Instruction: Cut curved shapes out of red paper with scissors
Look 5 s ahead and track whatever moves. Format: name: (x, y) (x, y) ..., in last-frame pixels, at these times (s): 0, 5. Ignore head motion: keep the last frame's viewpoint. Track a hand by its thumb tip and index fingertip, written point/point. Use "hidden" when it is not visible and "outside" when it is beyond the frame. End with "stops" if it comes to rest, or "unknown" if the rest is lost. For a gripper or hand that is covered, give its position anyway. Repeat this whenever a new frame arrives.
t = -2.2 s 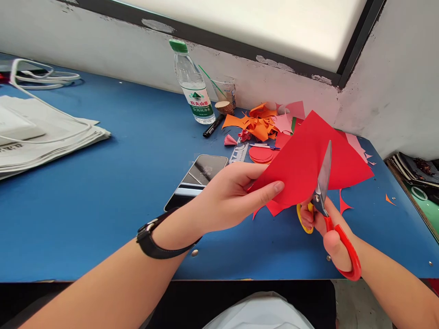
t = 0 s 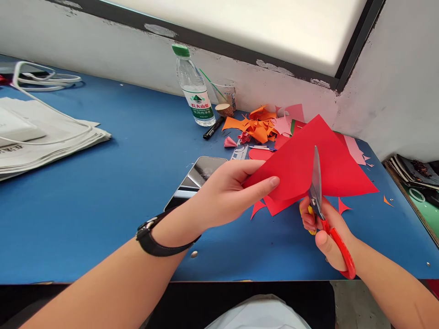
red paper sheet with curved cutouts: (307, 169) (293, 187)
left hand: (286, 183)/(273, 195) (283, 186)/(252, 198)

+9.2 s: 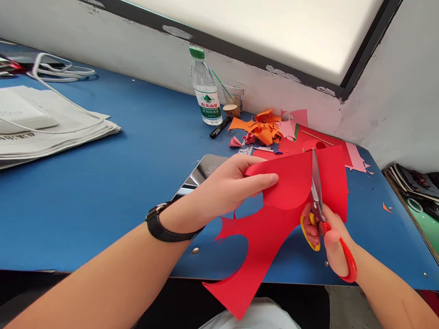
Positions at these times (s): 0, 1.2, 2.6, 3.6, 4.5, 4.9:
left hand: (280, 182)/(256, 195) (288, 180)/(270, 175) (288, 172)/(271, 172) (287, 172)/(271, 167) (284, 171)/(269, 167) (287, 171)/(273, 166)

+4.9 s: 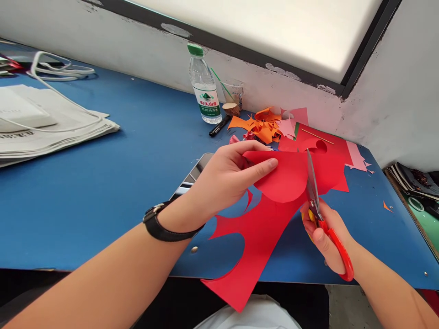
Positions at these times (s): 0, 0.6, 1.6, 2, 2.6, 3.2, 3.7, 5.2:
red paper sheet with curved cutouts: (278, 199) (279, 201) (274, 200) (269, 202) (274, 200) stops
right hand: (312, 234)/(297, 217) (317, 229)/(298, 217) (306, 231)/(294, 220) (292, 239)/(294, 221) (300, 232)/(294, 222) (314, 227)/(297, 218) (311, 224)/(298, 216) (309, 228)/(298, 217)

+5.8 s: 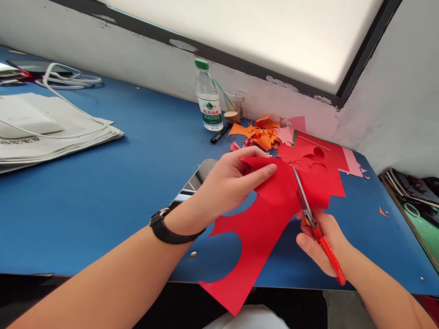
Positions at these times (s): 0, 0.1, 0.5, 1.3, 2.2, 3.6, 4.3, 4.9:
scissors with red and yellow handles: (310, 219) (307, 221) (300, 227) (310, 215) (314, 213) stops
red paper sheet with curved cutouts: (274, 204) (271, 204) (268, 216) (275, 204) (281, 201) (279, 202) stops
left hand: (284, 169)/(269, 173) (282, 171)/(271, 172) (270, 191)/(278, 189) (284, 162)/(269, 167) (287, 179)/(291, 179) (292, 180)/(280, 186) (290, 177)/(263, 184) (286, 174)/(271, 179)
right hand: (292, 239)/(292, 223) (287, 242)/(292, 225) (282, 247)/(291, 230) (302, 229)/(294, 223) (303, 227)/(296, 220) (306, 222)/(297, 222) stops

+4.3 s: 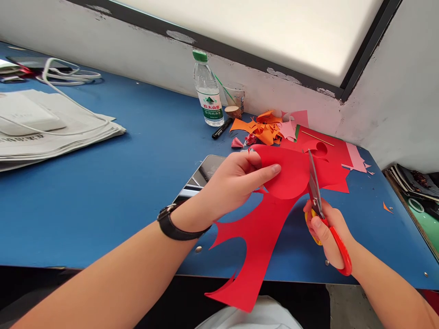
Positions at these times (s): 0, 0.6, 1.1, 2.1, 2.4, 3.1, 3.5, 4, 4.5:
left hand: (293, 173)/(265, 180) (289, 170)/(273, 175) (287, 164)/(272, 171) (285, 164)/(271, 171) (281, 162)/(259, 172) unknown

